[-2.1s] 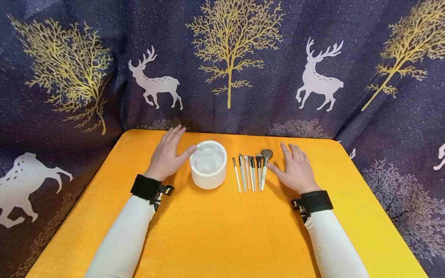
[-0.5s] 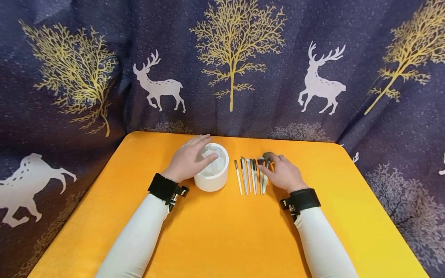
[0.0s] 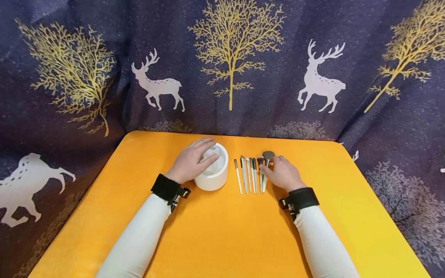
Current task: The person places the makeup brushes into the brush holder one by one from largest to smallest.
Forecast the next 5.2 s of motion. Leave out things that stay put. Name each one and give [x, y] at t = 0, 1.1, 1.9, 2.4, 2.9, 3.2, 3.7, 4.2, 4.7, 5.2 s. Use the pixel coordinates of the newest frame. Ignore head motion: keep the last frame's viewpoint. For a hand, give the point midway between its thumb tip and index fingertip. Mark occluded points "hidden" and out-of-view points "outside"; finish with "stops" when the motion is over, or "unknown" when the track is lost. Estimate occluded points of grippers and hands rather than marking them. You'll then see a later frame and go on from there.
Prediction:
large fluffy powder brush: [266, 171] [266, 168] [271, 170] [274, 165] [272, 158] [271, 155] [269, 152] [264, 146] [257, 143] [254, 137]
right hand: [265, 165] [267, 173] [269, 174] [273, 169] [272, 161] [271, 157] [270, 151] [264, 146] [256, 144] [252, 138]

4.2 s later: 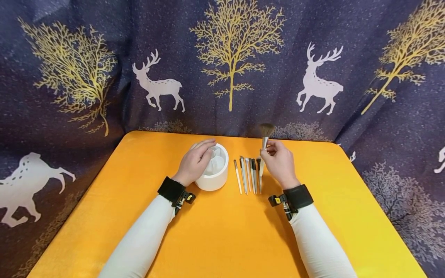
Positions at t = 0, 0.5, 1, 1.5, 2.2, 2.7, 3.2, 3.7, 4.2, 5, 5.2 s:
large fluffy powder brush: [264, 147] [257, 143] [254, 137] [249, 134] [240, 137] [234, 139] [225, 148] stops
right hand: [264, 146] [256, 145] [252, 138] [248, 133] [238, 138] [232, 141] [225, 145] [243, 138] [255, 141] [261, 163] [261, 168]

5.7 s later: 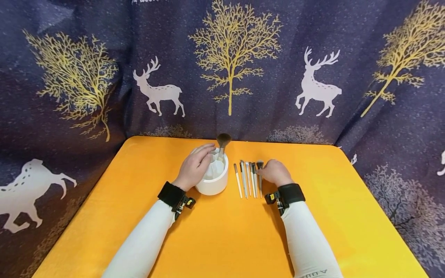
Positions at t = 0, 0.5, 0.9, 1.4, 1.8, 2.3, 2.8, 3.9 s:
medium round-headed makeup brush: [261, 178] [261, 178] [263, 177] [264, 177] [265, 175] [266, 171] [265, 164] [263, 151]
right hand: [261, 175] [262, 175] [261, 175] [261, 175] [262, 174] [262, 168] [263, 159] [264, 147]

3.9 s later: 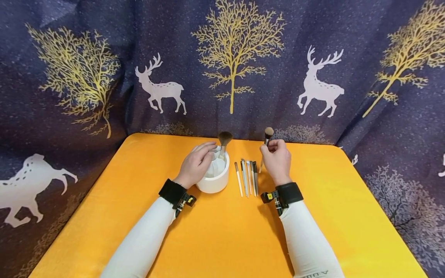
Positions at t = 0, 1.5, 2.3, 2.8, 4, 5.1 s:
medium round-headed makeup brush: [265, 150] [251, 142] [242, 143] [239, 145] [226, 156] [226, 156]
right hand: [266, 146] [253, 140] [245, 143] [240, 145] [245, 141] [253, 141]

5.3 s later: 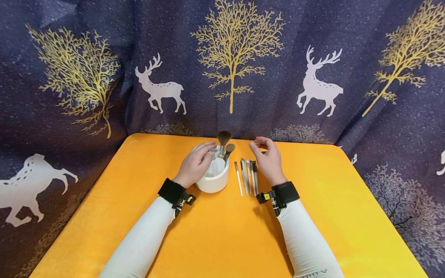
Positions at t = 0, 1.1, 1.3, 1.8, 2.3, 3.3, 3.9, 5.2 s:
right hand: [253, 141] [253, 157] [254, 160] [254, 171] stops

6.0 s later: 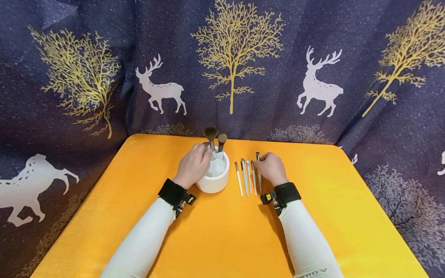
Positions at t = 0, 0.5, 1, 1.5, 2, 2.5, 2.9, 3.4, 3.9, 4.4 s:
slim flat makeup brush with black ferrule: [259, 171] [259, 163] [259, 158] [257, 154] [255, 149] [251, 145] [249, 143] [244, 144] [241, 146] [237, 148]
right hand: [258, 165] [260, 153] [261, 147] [260, 144] [258, 141] [256, 138] [252, 138] [248, 139] [245, 141] [241, 143]

